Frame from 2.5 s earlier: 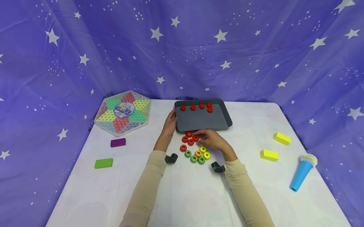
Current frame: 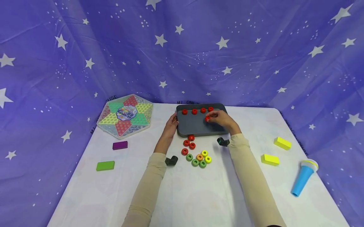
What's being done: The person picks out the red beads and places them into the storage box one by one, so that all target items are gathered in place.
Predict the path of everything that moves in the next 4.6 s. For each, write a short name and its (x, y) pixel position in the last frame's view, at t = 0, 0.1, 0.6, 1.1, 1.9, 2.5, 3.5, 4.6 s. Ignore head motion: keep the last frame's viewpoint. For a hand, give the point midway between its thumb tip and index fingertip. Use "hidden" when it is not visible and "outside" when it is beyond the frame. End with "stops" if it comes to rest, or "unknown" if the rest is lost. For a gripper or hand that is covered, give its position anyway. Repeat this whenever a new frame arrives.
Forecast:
right hand: (209, 119) (208, 119) (206, 118) (207, 117) (207, 114) (203, 121) (193, 148) (194, 144)

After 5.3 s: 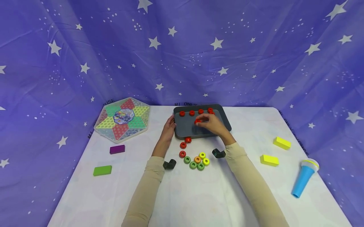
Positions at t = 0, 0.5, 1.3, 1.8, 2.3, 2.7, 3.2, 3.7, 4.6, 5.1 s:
red ring bead: (197, 121) (193, 116) stops
red ring bead: (183, 154) (183, 154) (183, 154) (183, 154) (183, 154) (183, 154) (183, 154) (182, 153) (181, 157) (198, 126)
right hand: (197, 123) (193, 117) (195, 117) (196, 118) (196, 114) (197, 118) (187, 144) (184, 154) (182, 159) (199, 128)

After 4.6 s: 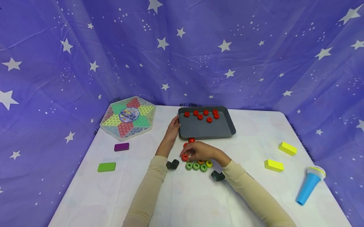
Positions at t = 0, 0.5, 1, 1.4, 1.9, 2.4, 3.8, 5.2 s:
red ring bead: (185, 158) (202, 127) (212, 113) (213, 111) (212, 112) stops
red ring bead: (185, 145) (185, 145) (185, 145) (185, 145) (185, 145) (185, 145) (185, 145) (181, 152)
right hand: (186, 160) (203, 130) (213, 114) (213, 112) (213, 114) (213, 116) (193, 140) (181, 154)

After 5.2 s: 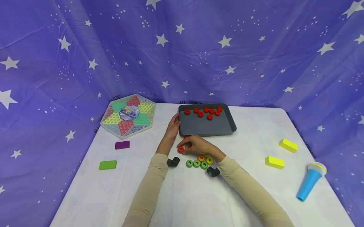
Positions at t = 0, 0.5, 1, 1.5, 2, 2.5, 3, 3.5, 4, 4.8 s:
red ring bead: (181, 149) (181, 147) (195, 125) (193, 115) (192, 114) (194, 115) stops
right hand: (182, 152) (182, 150) (195, 127) (193, 117) (194, 116) (196, 116) (196, 115) (191, 122) (189, 140) (182, 143)

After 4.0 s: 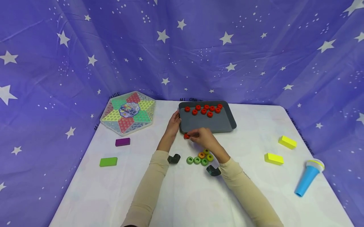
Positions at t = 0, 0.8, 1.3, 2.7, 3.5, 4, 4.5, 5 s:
red chunky bead: (187, 136) (183, 137) (185, 139) (196, 108) (192, 108) stops
right hand: (190, 138) (182, 141) (183, 142) (196, 107) (192, 108) (194, 110) (196, 110) (208, 107)

